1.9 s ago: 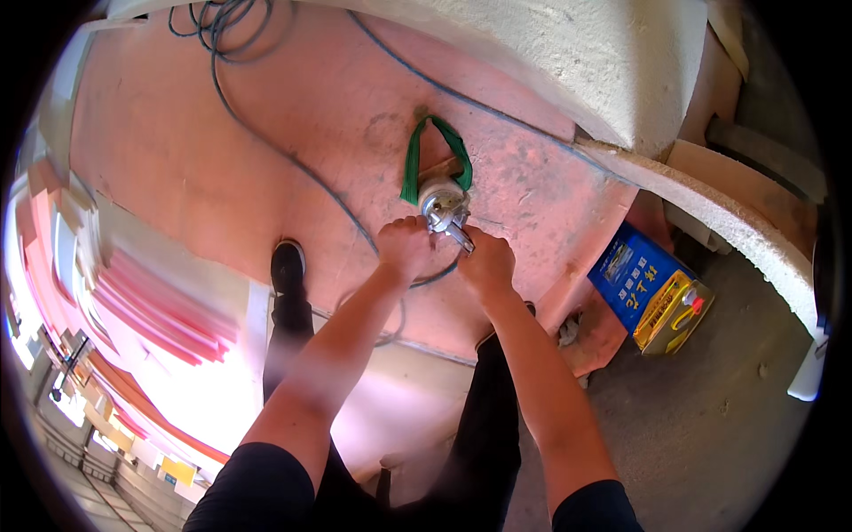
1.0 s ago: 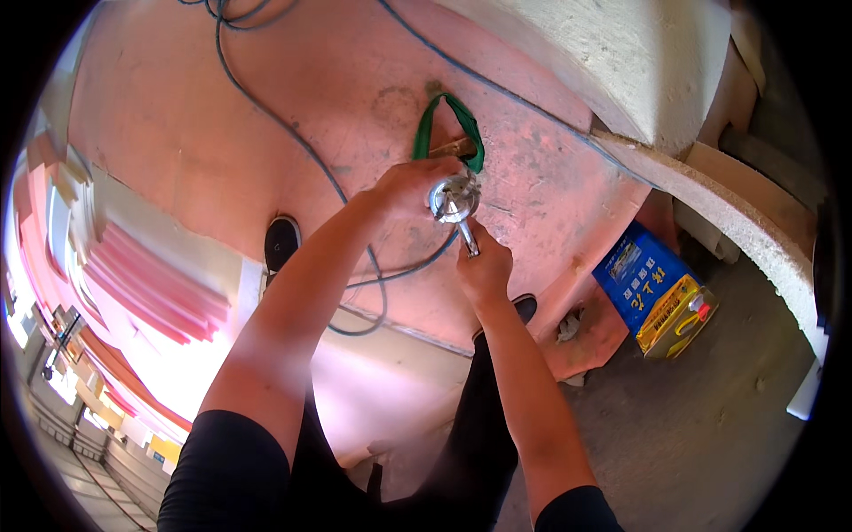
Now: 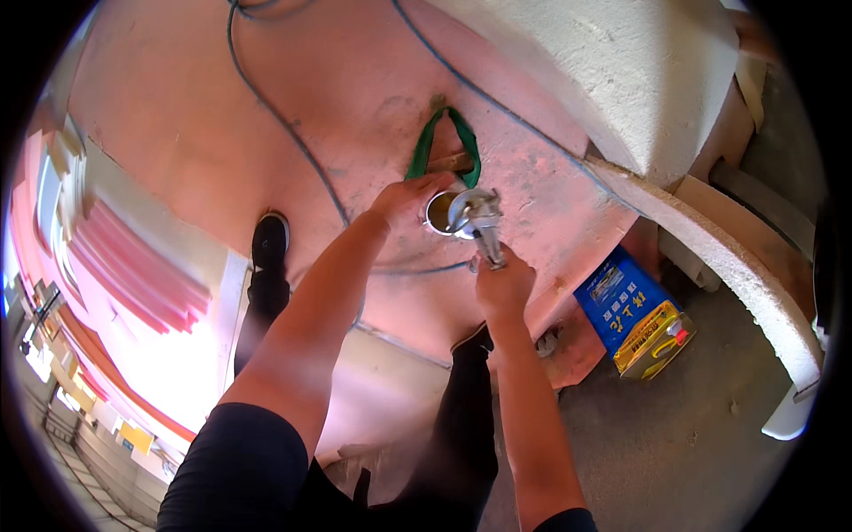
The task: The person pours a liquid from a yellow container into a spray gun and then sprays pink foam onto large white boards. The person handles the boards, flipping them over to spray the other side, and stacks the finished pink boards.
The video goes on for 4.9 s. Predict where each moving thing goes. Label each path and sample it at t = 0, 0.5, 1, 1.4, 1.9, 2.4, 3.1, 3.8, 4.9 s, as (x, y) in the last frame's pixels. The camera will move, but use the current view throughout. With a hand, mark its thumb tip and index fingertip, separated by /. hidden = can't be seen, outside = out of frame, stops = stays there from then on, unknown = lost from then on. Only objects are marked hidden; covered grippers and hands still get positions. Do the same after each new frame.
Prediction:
metal spray gun: (482, 225) (500, 257) (582, 294) (567, 235) stops
blue and yellow metal can: (634, 314) (634, 314) (634, 314) (634, 314) (634, 326) (628, 336) (496, 336) (500, 370) (504, 379)
red plastic cap: (680, 336) (680, 336) (680, 336) (680, 336) (680, 336) (655, 341) (473, 362) (430, 354) (443, 375)
left hand: (429, 221)/(449, 176) (433, 221)/(450, 174) (390, 223)/(381, 186) (382, 262)/(383, 259) (356, 296)/(348, 255) (304, 365)/(293, 339) (289, 377)/(279, 350) (413, 344)/(419, 344) (410, 388)/(416, 382)
right hand: (484, 258)/(487, 241) (486, 275)/(495, 266) (573, 313)/(574, 289) (563, 244)/(563, 242) (654, 343)/(652, 348) (643, 357)/(639, 364) (492, 361)/(489, 362) (472, 377)/(459, 380) (478, 393)/(470, 386)

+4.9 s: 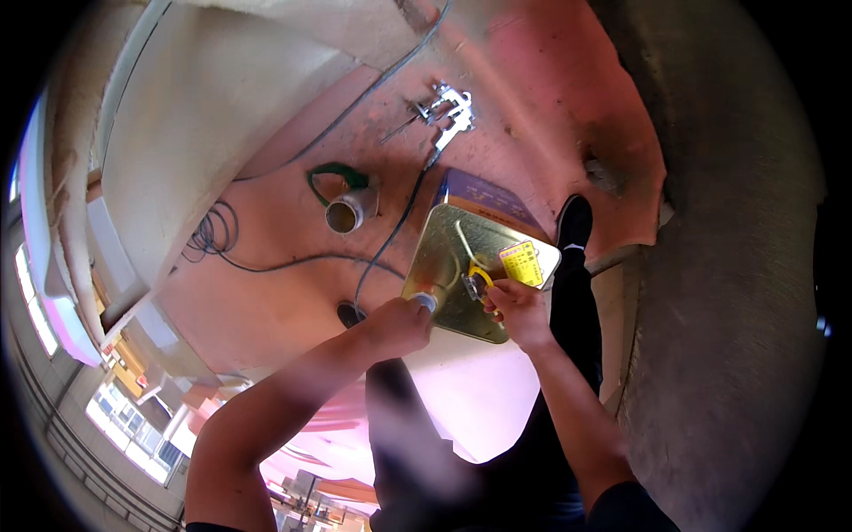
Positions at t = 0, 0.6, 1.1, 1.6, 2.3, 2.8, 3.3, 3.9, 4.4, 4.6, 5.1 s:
blue and yellow metal can: (479, 259) (483, 254) (487, 247) (488, 245) (448, 334) (416, 318) (418, 279) stops
red plastic cap: (415, 302) (433, 300) (449, 298) (475, 290) (456, 428) (366, 370) (347, 303) (347, 277) (352, 263) stops
left hand: (409, 330)/(412, 323) (414, 310)/(409, 318) (441, 299)/(446, 296) (464, 283)/(474, 284) (446, 425)/(450, 412) (386, 358)/(394, 362) (374, 292)/(391, 292) (369, 267)/(386, 269) (369, 257)/(387, 259) (369, 261)/(384, 264) (366, 262)/(382, 264)
right hand: (490, 289)/(486, 289) (473, 290)/(469, 292) (466, 304)/(463, 292) (509, 300)/(505, 288) (510, 250)/(513, 246) (549, 243)/(532, 246) (571, 247)/(555, 245) (578, 256)/(565, 254) (577, 265)/(573, 266) (575, 268)/(569, 269) (576, 277)/(566, 279)

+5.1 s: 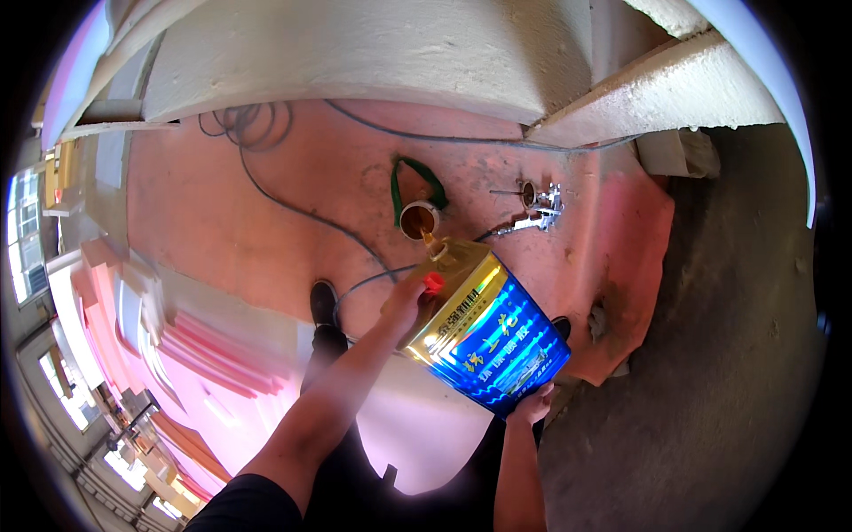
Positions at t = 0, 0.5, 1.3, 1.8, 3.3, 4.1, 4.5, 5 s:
right hand: (554, 384)/(539, 381) (552, 385)/(536, 384) (544, 387)/(527, 390) stops

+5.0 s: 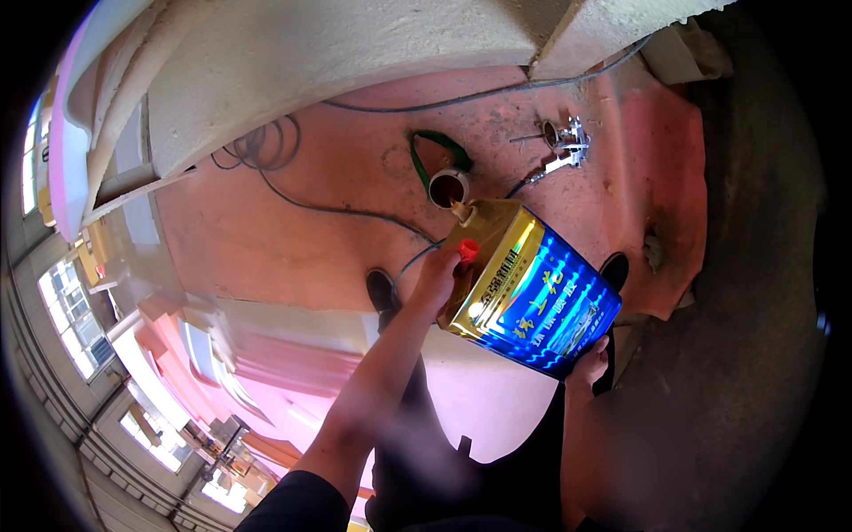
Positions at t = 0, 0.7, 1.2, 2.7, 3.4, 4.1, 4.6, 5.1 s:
blue and yellow metal can: (527, 287) (529, 287) (527, 288) (504, 288) (487, 278) (553, 261) (566, 260) (566, 260)
red plastic cap: (467, 250) (469, 251) (467, 253) (471, 273) (528, 317) (561, 321) (527, 333) (583, 244)
left hand: (463, 250)/(467, 265) (463, 252)/(469, 264) (462, 253)/(469, 264) (466, 272)/(467, 286) (533, 316)/(529, 322) (552, 320)/(552, 309) (518, 338)/(525, 336) (455, 364)/(468, 358)
right hand: (608, 336)/(591, 341) (609, 336)/(592, 342) (608, 336)/(591, 340) (592, 325)/(578, 331) (578, 276)/(566, 285) (563, 357)/(569, 339) (524, 347)/(527, 335) (582, 246)/(592, 242)

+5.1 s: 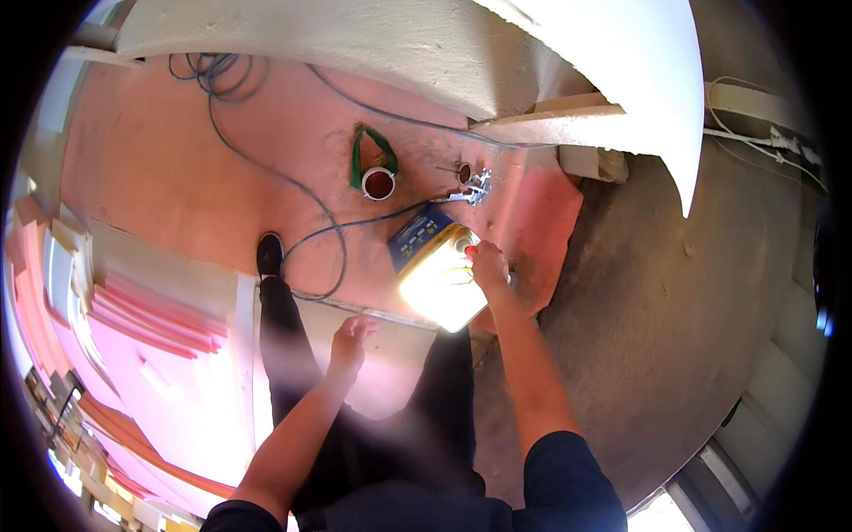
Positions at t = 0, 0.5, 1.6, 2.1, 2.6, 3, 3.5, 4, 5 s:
blue and yellow metal can: (439, 267) (439, 267) (439, 267) (439, 267) (439, 271) (457, 280) (555, 260) (562, 217) (549, 213)
red plastic cap: (471, 251) (470, 248) (463, 250) (466, 249) (452, 247) (483, 249) (577, 235) (592, 200) (589, 202)
left hand: (364, 318)/(369, 319) (354, 313)/(362, 314) (357, 311)/(363, 310) (354, 308)/(358, 308) (360, 318)/(357, 318) (386, 316)/(377, 315) (372, 302)/(365, 291) (370, 298)/(363, 291) (370, 283)/(366, 277)
right hand: (470, 253)/(477, 252) (474, 250)/(481, 248) (464, 254)/(479, 251) (466, 259)/(476, 256) (445, 263)/(445, 269) (478, 278)/(473, 282) (579, 265)/(578, 272) (594, 220)/(597, 227) (476, 197)/(475, 198)

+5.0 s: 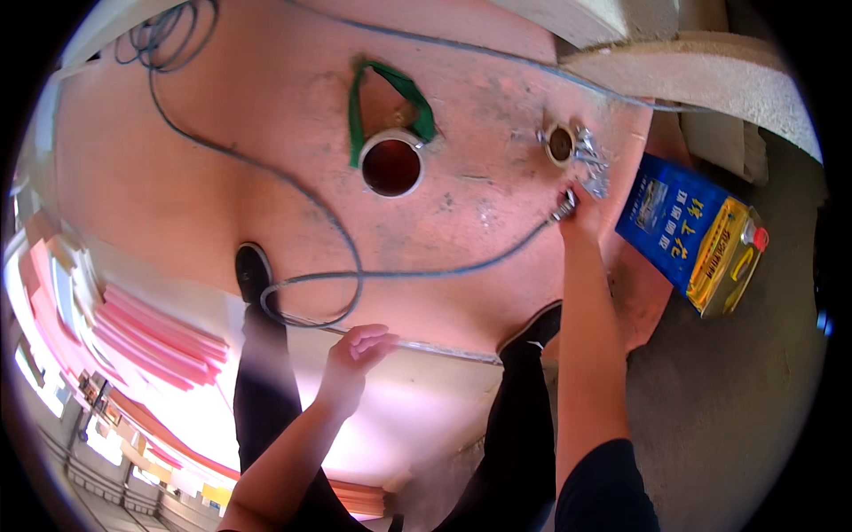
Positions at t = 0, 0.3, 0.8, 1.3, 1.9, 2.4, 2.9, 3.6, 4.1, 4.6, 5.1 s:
metal spray gun: (580, 162) (608, 210) (407, 203) (394, 203) (399, 202) (402, 201) (403, 200) (408, 201) (410, 203) (399, 169) (402, 175)
left hand: (385, 347)/(382, 331) (373, 337)/(368, 321) (349, 320)/(325, 291) (400, 209)/(364, 134) (413, 194)/(387, 125) (417, 189)/(392, 121) (413, 191)/(399, 124) (402, 202)/(426, 139) (410, 204)/(437, 152) (367, 179)/(360, 113) (371, 79)/(365, 84)
right hand: (572, 181)/(569, 182) (574, 252)/(585, 229) (424, 238)/(421, 236) (424, 224)/(420, 221) (428, 217)/(425, 216) (429, 212)/(424, 209) (425, 210)/(424, 208) (423, 214)/(426, 210) (431, 246)/(442, 198) (399, 226)/(405, 212) (384, 225)/(391, 212)

